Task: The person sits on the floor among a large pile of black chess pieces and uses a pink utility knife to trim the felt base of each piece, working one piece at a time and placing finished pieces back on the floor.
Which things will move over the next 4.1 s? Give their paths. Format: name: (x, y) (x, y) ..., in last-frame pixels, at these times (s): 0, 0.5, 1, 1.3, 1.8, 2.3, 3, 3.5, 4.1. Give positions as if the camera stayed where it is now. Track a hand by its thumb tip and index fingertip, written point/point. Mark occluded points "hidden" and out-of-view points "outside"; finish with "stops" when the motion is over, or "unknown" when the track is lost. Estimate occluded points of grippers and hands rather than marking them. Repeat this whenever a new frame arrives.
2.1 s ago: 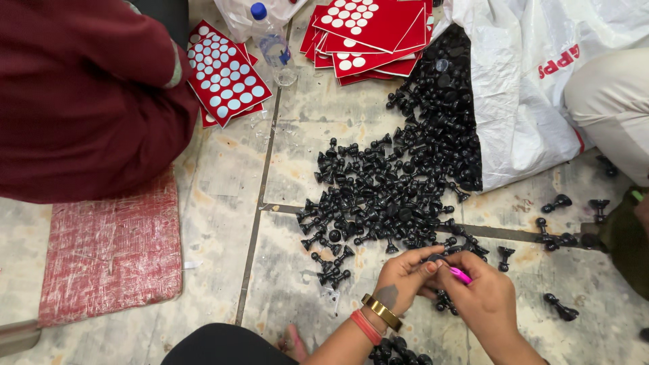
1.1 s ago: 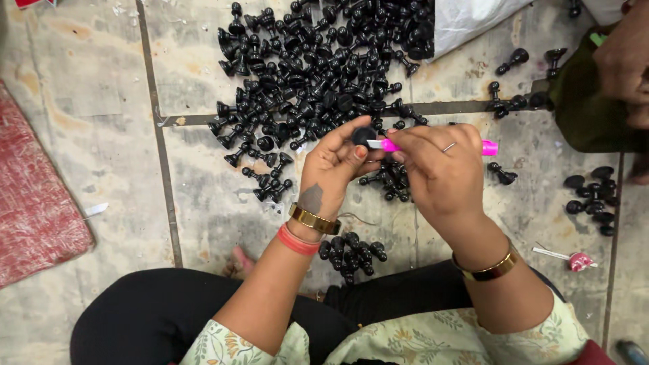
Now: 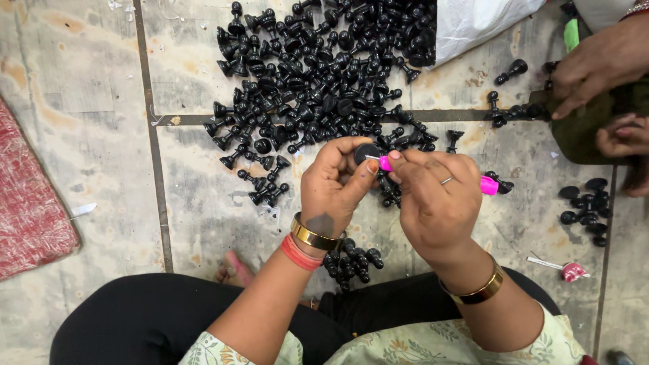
left hand: (373, 165)/(368, 142) (372, 164)/(363, 148) (354, 152)/(357, 127) (361, 160)/(361, 126) (374, 165)/(373, 136) (374, 167)/(373, 148) (374, 165)/(372, 141) (374, 168)/(369, 149) (375, 169)/(371, 148)
right hand: (403, 170)/(393, 159) (393, 167)/(394, 163) (403, 160)/(402, 147) (402, 164)/(391, 153) (401, 163)/(392, 150) (402, 169)/(392, 152) (402, 168)/(393, 151) (405, 172)/(394, 155) (408, 168)/(395, 156)

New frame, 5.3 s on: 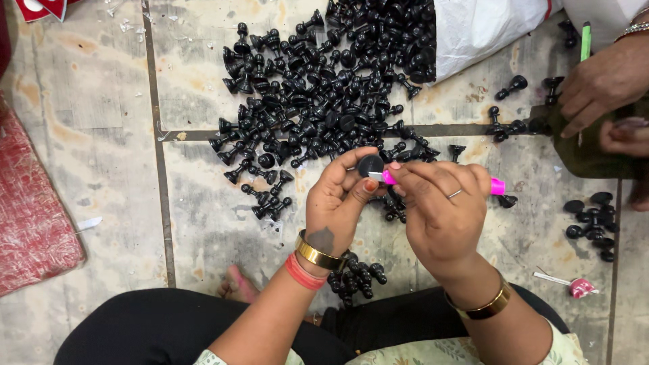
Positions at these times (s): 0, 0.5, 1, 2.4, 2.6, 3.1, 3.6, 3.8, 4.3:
pink utility knife: (436, 181) (424, 169) (427, 195) (415, 169) (434, 164) (420, 187) (409, 182) (412, 182) (400, 159)
black chess pawn: (370, 166) (377, 166) (391, 180) hidden hidden hidden hidden hidden hidden
black chess pawn: hidden hidden hidden hidden (365, 191) (377, 183) (373, 171) (375, 172) (367, 167)
left hand: (374, 180)/(371, 150) (382, 178)/(378, 155) (392, 194)/(392, 161) (372, 225)/(368, 211) (376, 195)/(373, 184) (371, 180)/(374, 170) (373, 178)/(377, 160) (374, 177)/(377, 159) (365, 169)/(370, 155)
right hand: (403, 181)/(393, 167) (409, 173)/(416, 153) (401, 179)/(395, 172) (398, 169)/(407, 160) (410, 160)/(417, 149) (391, 181)/(384, 173) (385, 179)/(385, 172) (386, 179)/(386, 168) (400, 164)/(390, 148)

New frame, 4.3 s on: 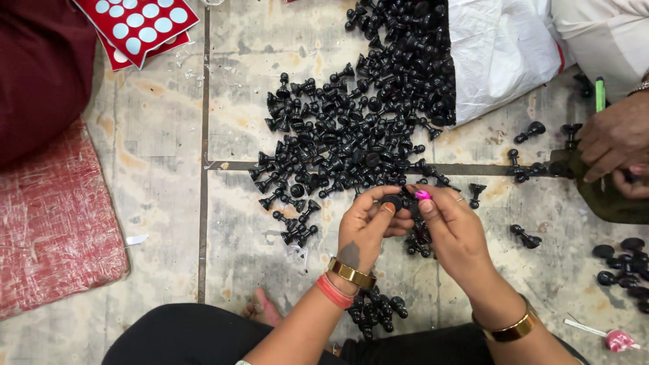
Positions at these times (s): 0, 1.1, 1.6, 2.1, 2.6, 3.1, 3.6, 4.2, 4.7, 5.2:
pink utility knife: (424, 197) (454, 210) (455, 218) (452, 214) (455, 216) (446, 208) (437, 236) (431, 233) (424, 237) (448, 218)
black chess pawn: (391, 203) (396, 196) (391, 205) (385, 199) (391, 205) (380, 196) (398, 208) (392, 207) (404, 212) (391, 210)
left hand: (389, 205)/(395, 191) (397, 209)/(394, 178) (397, 213)/(393, 191) (390, 206)/(387, 185) (399, 214)/(394, 191) (376, 201)/(382, 181) (394, 207)/(397, 195) (395, 208)/(401, 199) (406, 219)/(407, 204) (395, 208)/(398, 197)
right hand: (424, 201)/(414, 186) (422, 208)/(423, 198) (419, 213)/(422, 205) (420, 212)/(423, 204) (418, 213)/(423, 205) (429, 207)/(437, 195) (404, 226)/(416, 206) (411, 222)/(418, 201) (411, 221)/(413, 206) (422, 215)/(435, 193)

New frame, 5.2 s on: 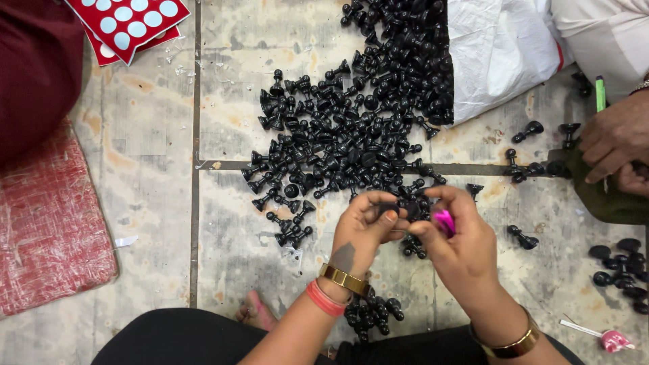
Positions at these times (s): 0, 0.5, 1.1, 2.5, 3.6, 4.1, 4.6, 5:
pink utility knife: (444, 221) (424, 203) (447, 208) (465, 205) (457, 203) (426, 224) (396, 277) (413, 231)
black chess pawn: (386, 212) (377, 201) (382, 196) (391, 209) (388, 212) (393, 222) hidden hidden
left hand: (391, 211)/(394, 199) (372, 201)/(382, 189) (380, 203)/(382, 179) (401, 216)/(403, 201) (386, 202)/(394, 205) (358, 186)/(361, 178) (354, 215)/(359, 199) (373, 199)/(374, 194)
right hand: (418, 218)/(430, 196) (420, 212)/(416, 185) (425, 209)/(422, 195) (439, 210)/(415, 204) (437, 205)/(449, 185) (407, 231)/(408, 218) (382, 280)/(372, 269) (394, 235)/(400, 222)

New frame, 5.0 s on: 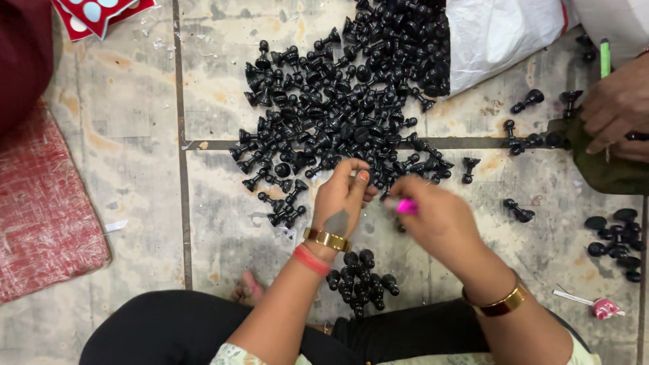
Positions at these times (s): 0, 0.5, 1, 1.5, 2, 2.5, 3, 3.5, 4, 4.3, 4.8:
pink utility knife: (407, 206) (436, 195) (434, 198) (459, 182) (461, 179) (457, 183) (457, 186) (461, 184) stops
black chess pawn: (360, 177) (388, 175) (389, 177) (386, 170) (391, 177) (387, 177) (386, 181) (390, 179) (388, 185) stops
left hand: (366, 175)/(367, 170) (393, 188)/(395, 163) (380, 178)/(393, 168) (375, 173)/(384, 151) (383, 180)/(393, 159) (392, 188)/(393, 161) (393, 186)/(393, 169) (393, 188)/(395, 164) (394, 189)/(396, 176) stops
right hand: (387, 211)/(394, 198) (402, 186)/(409, 170) (401, 193)/(407, 177) (427, 184)/(417, 159) (421, 180)/(413, 167) (416, 181)/(408, 169) (413, 182)/(409, 171) (421, 182)/(409, 170) stops

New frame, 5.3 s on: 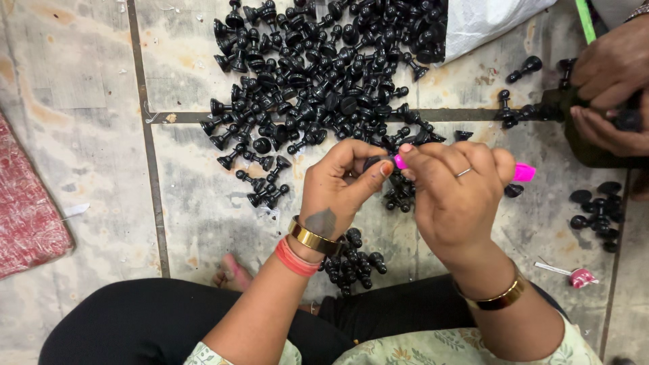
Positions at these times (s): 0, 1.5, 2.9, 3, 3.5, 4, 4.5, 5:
pink utility knife: (458, 167) (436, 166) (439, 169) (439, 168) (442, 169) (441, 172) stops
black chess pawn: (375, 165) (374, 147) (373, 151) (372, 152) (372, 153) (373, 155) (371, 160) (373, 155)
left hand: (387, 170)/(384, 158) (373, 155)/(378, 130) (377, 162)/(379, 134) (377, 161)/(378, 134) (379, 163)/(378, 134) (381, 165)/(381, 138) (380, 165)/(380, 143) (379, 164)/(381, 137)
right hand: (420, 164)/(406, 148) (402, 165)/(396, 136) (408, 169)/(397, 145) (407, 169)/(398, 145) (407, 168)/(400, 144) (408, 170)/(401, 146) (405, 172)/(400, 148) (410, 173)/(401, 148)

